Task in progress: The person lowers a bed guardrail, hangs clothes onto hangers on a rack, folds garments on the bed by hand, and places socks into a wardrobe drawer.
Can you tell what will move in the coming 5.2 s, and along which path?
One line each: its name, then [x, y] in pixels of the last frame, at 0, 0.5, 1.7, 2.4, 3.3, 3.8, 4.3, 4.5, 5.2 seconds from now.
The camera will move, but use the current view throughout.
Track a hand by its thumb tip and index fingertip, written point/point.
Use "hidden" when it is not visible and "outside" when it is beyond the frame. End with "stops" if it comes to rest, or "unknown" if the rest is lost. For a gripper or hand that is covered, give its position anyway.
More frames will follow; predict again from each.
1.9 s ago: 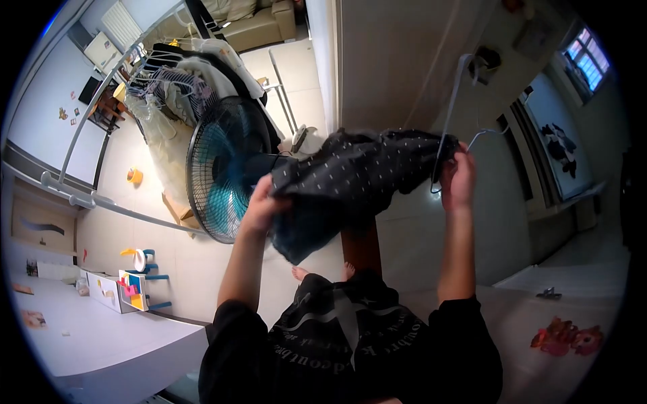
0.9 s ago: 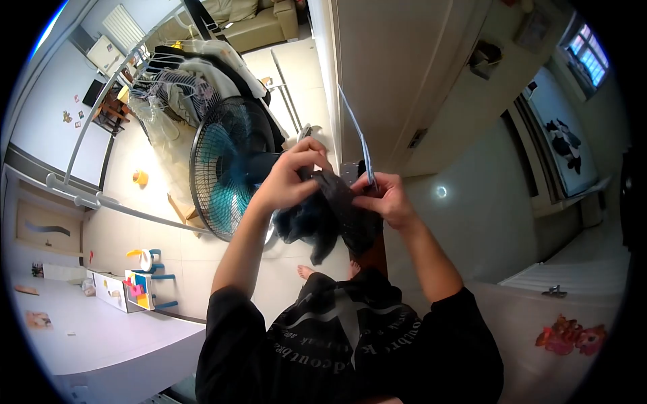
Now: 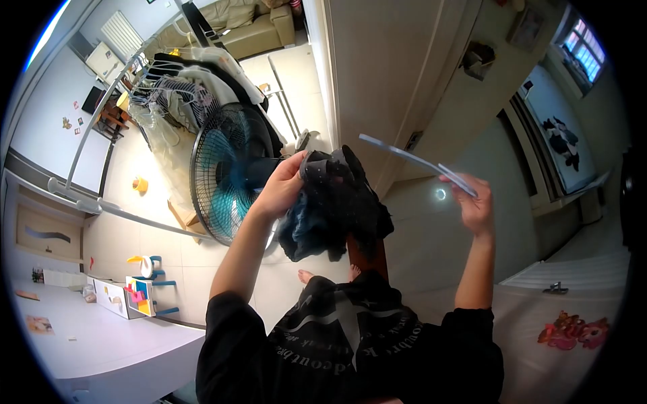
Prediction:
black dotted shorts: [346, 200] [339, 210] [346, 223] [348, 220] [352, 207] [338, 209] [278, 261] [241, 288] [125, 197]
light blue hanger: [430, 165] [388, 186] [374, 176] [334, 170] [332, 171] [327, 184] [249, 241] [190, 266] [92, 152]
blue denim shorts: [303, 234] [298, 241] [302, 244] [286, 241] [289, 238] [281, 249] [229, 299] [201, 324] [142, 284]
left hand: [314, 163]/[329, 156] [330, 195]/[332, 176] [319, 184]/[323, 184] [289, 183]/[293, 187] [295, 177]/[296, 174] [290, 190]/[291, 187] [229, 240]/[228, 235] [184, 272]/[183, 267] [118, 248]/[114, 239]
right hand: [454, 184]/[445, 178] [427, 192]/[417, 187] [372, 179]/[367, 183] [406, 180]/[403, 165] [415, 167]/[417, 153] [401, 194]/[402, 164] [319, 231]/[319, 229] [258, 254]/[263, 254] [114, 150]/[115, 156]

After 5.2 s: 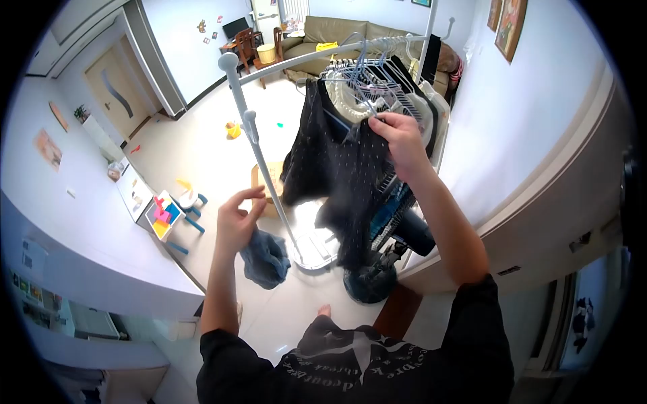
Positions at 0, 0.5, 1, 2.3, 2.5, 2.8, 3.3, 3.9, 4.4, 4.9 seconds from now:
black dotted shorts: [342, 172] [331, 134] [340, 129] hidden hidden hidden hidden hidden hidden hidden
light blue hanger: [356, 99] [344, 82] [353, 84] hidden hidden hidden hidden hidden hidden hidden
blue denim shorts: [265, 258] [281, 239] [284, 237] [527, 340] [532, 339] [548, 334] [566, 332] [577, 326] [590, 309] [596, 297]
left hand: [264, 201]/[261, 187] [282, 194]/[285, 186] [301, 188]/[305, 185] [541, 320]/[546, 318] [548, 314]/[551, 313] [562, 305]/[563, 305] [578, 324]/[577, 325] [582, 311]/[583, 313] [598, 299]/[598, 303] [603, 288]/[602, 292]
right hand: [372, 121]/[365, 126] [353, 101]/[351, 105] [377, 162]/[378, 149] [541, 347]/[545, 340] [547, 349]/[553, 340] [554, 357]/[558, 352] [572, 341]/[575, 339] [588, 330]/[588, 329] [593, 322]/[593, 320] [600, 305]/[601, 304]

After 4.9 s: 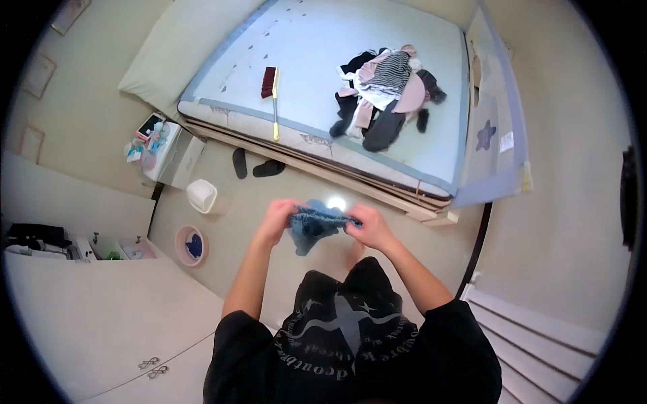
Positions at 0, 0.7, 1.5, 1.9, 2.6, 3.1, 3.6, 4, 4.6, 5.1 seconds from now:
blue denim shorts: [315, 224] [315, 123] [289, 100] [301, 96] stops
black and white striped garment: [391, 71] [391, 71] [391, 71] [391, 71] [383, 66] [339, 91] [322, 87] stops
pale pink hooded jacket: [372, 67] [372, 67] [372, 67] [372, 67] [372, 67] [372, 67] [382, 61] [373, 62] [353, 75] [331, 54]
left hand: [294, 210]/[306, 207] [312, 107]/[305, 100] [281, 60]/[287, 56] [295, 69]/[294, 67] [349, 81]/[351, 84] [333, 80]/[333, 80] [340, 94]/[339, 99] [359, 57]/[365, 68] [348, 67]/[354, 68] [328, 47]/[328, 45]
right hand: [347, 226]/[346, 216] [318, 100]/[319, 103] [295, 101]/[298, 99] [361, 96]/[372, 92] [375, 74]/[382, 76] [375, 77]/[378, 73] [363, 69]/[365, 71] [356, 74]/[354, 77] [378, 67]/[376, 73] [336, 50]/[332, 50]

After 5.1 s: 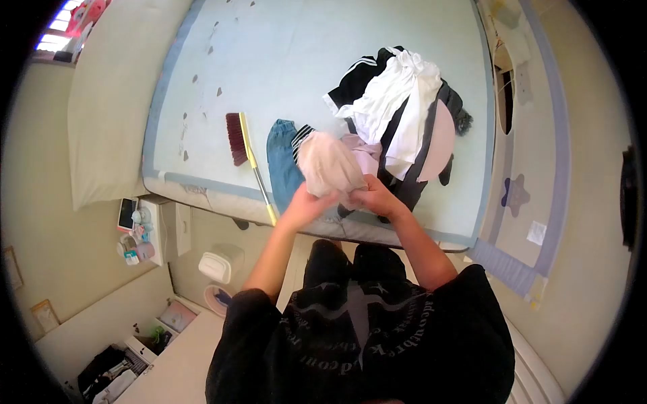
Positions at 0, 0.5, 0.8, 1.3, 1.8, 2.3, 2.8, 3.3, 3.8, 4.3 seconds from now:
pale pink hooded jacket: [332, 165] [345, 145] [348, 105] [379, 109] [378, 152] [393, 143] [361, 159] [350, 169] [350, 170] [344, 173]
pink visor brim: [440, 141] [440, 141] [440, 141] [440, 141] [440, 141] [440, 141] [440, 141] [440, 142] [440, 153] [425, 186]
left hand: [332, 190]/[327, 168] [297, 134]/[305, 116] [249, 239]/[311, 111] [386, 144]/[407, 133] [313, 124]/[306, 129] [338, 117]/[354, 123] [345, 127]/[362, 128] [336, 147]/[349, 145] [338, 153]/[358, 143] [312, 166]/[340, 152]
right hand: [349, 197]/[339, 186] [419, 136]/[409, 132] [434, 63]/[430, 52] [394, 158]/[384, 144] [463, 169]/[444, 152] [488, 132]/[472, 121] [430, 149]/[425, 142] [419, 172]/[422, 176] [433, 174]/[430, 167] [440, 194]/[441, 186]

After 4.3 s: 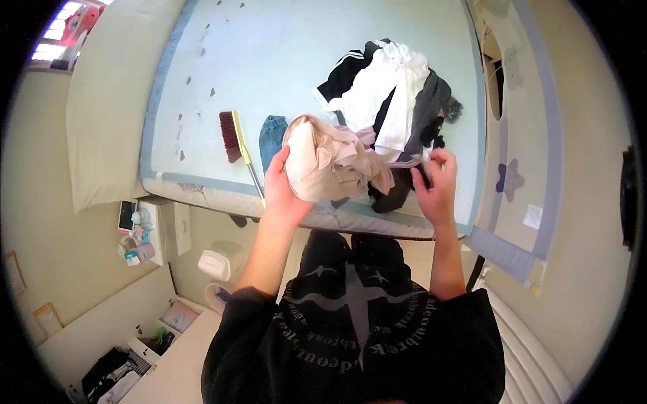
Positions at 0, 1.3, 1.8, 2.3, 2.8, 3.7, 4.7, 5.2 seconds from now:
pale pink hooded jacket: [329, 160] [330, 167] [345, 176] [361, 175] [366, 174] stops
pink visor brim: [407, 167] [318, 240] [373, 219] [373, 261] [377, 252] [399, 219] [393, 226] [394, 219]
left hand: [287, 147]/[313, 133] [332, 183]/[338, 180] [345, 177]/[351, 175] [369, 192]/[371, 189] [376, 191]/[374, 191] [376, 190]/[380, 194] [386, 199]/[377, 211] [380, 194]/[375, 205]
right hand: [418, 170]/[419, 162] [338, 184]/[346, 181] [385, 186]/[396, 174] [390, 210]/[391, 206] [389, 210]/[387, 209] [414, 200]/[407, 195] [398, 211]/[399, 202] [408, 200]/[411, 195]

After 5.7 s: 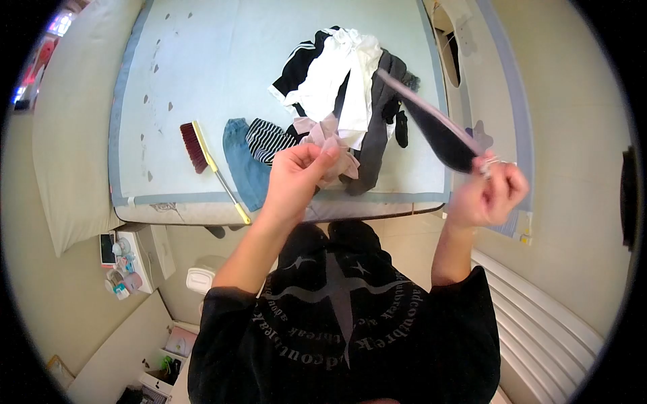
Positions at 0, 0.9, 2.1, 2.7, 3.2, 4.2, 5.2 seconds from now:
pale pink hooded jacket: [329, 146] [326, 159] [338, 162] [339, 185] [331, 162] [328, 159] [317, 154]
pink visor brim: [437, 126] [336, 131] [353, 130] [329, 157] [357, 166] [348, 205] [318, 191]
left hand: [333, 151]/[334, 163] [345, 167]/[348, 179] [368, 188]/[362, 201] [361, 201]/[350, 199] [355, 210]/[345, 206] [340, 187]/[337, 195] [226, 166]/[248, 159]
right hand: [481, 157]/[484, 155] [362, 189]/[365, 172] [373, 200]/[384, 183] [371, 204]/[365, 184] [363, 204]/[368, 199] [354, 180]/[359, 181] [375, 171]/[380, 171]

